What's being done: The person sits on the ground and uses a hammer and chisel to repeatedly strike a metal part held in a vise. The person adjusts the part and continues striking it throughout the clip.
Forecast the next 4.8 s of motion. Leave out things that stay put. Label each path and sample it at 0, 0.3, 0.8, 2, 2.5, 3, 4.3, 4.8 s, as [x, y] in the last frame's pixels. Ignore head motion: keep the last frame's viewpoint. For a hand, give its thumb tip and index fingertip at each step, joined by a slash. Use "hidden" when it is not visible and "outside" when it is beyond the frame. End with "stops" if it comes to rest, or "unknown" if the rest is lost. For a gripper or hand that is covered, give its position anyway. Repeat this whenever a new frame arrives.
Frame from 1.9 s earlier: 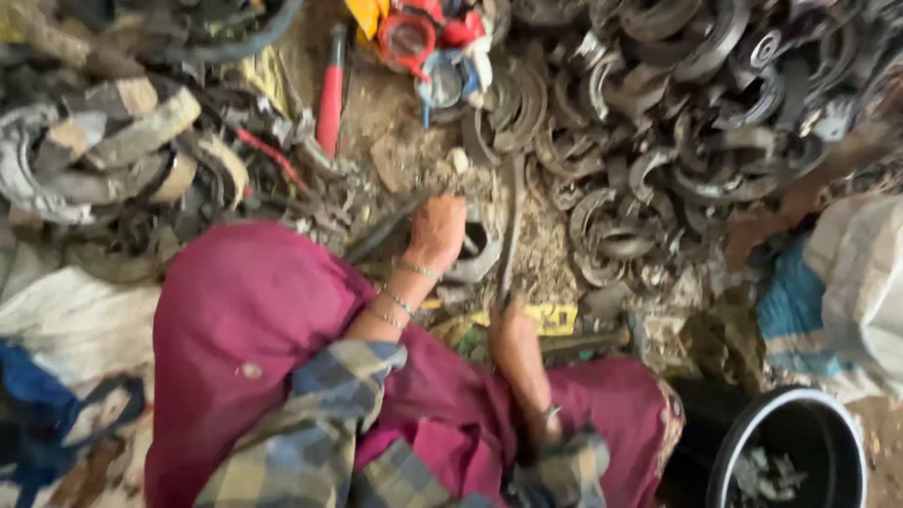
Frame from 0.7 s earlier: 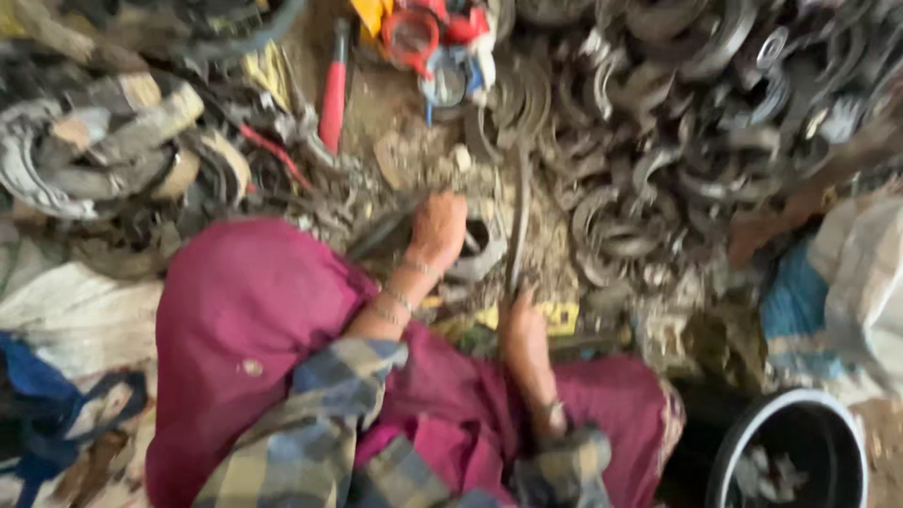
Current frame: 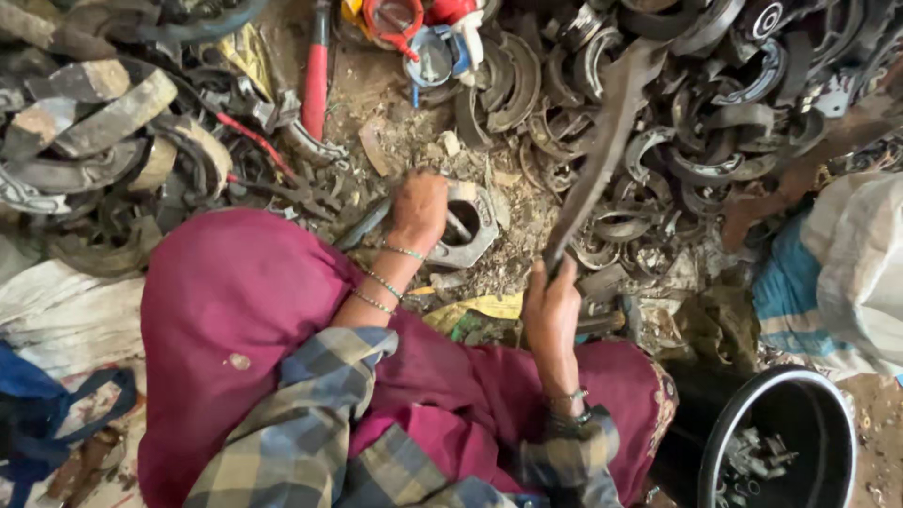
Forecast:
large curved machete: [595, 169] [610, 213] [747, 244] [607, 222] [504, 233] [490, 238] [490, 231] [518, 213]
curved metal brake shoe: [454, 212] [481, 214] [472, 236] [471, 237] [473, 243] [461, 228] [480, 207] [488, 212]
left hand: [440, 191]/[441, 196] [464, 218]/[464, 219] [458, 249]/[459, 252] [457, 249]/[459, 250] [468, 264]/[462, 239] [463, 221]/[453, 234] [482, 181]/[461, 201] [493, 188]/[467, 213]
right hand: [539, 273]/[557, 261] [534, 299]/[549, 286] [577, 326]/[584, 314] [537, 294]/[551, 294] [499, 299]/[513, 289] [484, 301]/[497, 296] [485, 298]/[500, 293] [496, 303]/[513, 292]

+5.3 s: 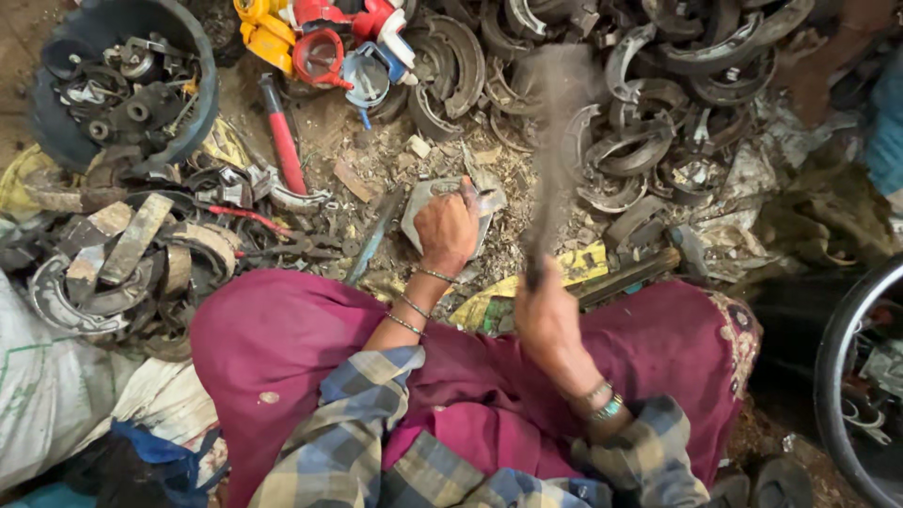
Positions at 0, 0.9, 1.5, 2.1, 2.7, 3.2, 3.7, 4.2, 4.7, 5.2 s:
large curved machete: [553, 176] [685, 187] [483, 175] [506, 165] [577, 131] [579, 141] [611, 147] [630, 152] [646, 130] [734, 164]
right hand: [521, 279]/[538, 262] [542, 273]/[562, 255] [518, 261]/[531, 242] [520, 256]/[536, 238] [543, 259]/[559, 247] [538, 266]/[555, 255] [544, 269]/[561, 256] [546, 273]/[559, 269] [556, 261]/[575, 252] [556, 267]/[570, 258]

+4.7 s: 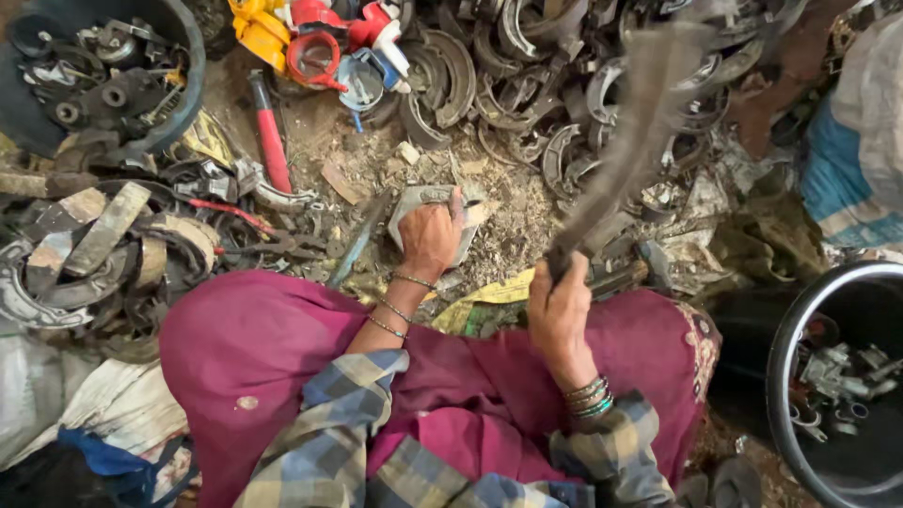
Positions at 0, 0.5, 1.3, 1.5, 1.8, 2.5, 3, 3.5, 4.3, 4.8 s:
large curved machete: [621, 155] [697, 189] [484, 202] [681, 181] [487, 197] [670, 175] [673, 176] [675, 178] [485, 202] [488, 199]
right hand: [535, 272]/[552, 264] [537, 277]/[549, 270] [501, 274]/[515, 265] [535, 281]/[548, 274] [497, 269]/[512, 253] [530, 277]/[536, 273] [534, 282]/[547, 274] [536, 282]/[552, 273] [496, 279]/[510, 266] [504, 272]/[520, 260]

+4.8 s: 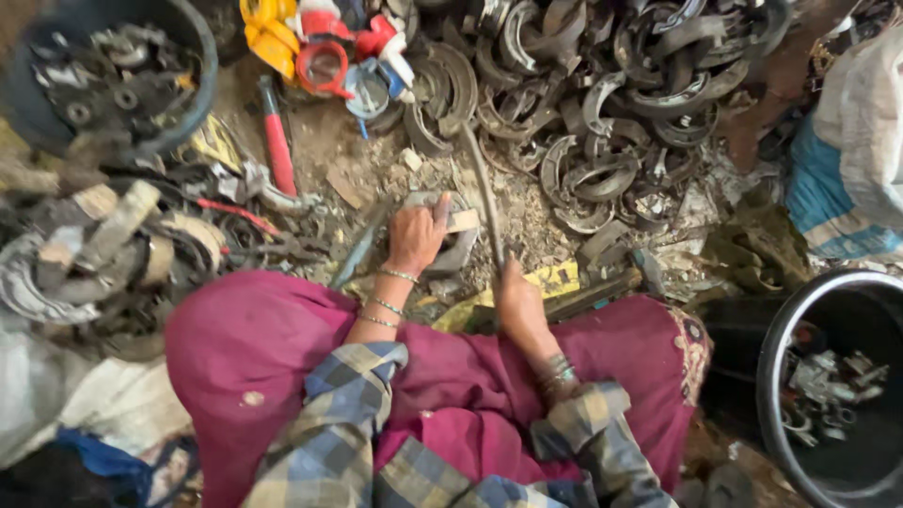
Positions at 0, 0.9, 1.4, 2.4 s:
large curved machete: [487, 202] [649, 213] [660, 171] [481, 172]
curved metal brake shoe: [454, 222] [456, 219] [455, 218] [427, 191]
left hand: [452, 201]/[434, 228] [450, 196]/[430, 228] [447, 194]/[427, 225] [403, 173]/[401, 170]
right hand: [502, 274]/[517, 262] [519, 274]/[532, 266] [519, 261]/[538, 257] [482, 267]/[488, 249]

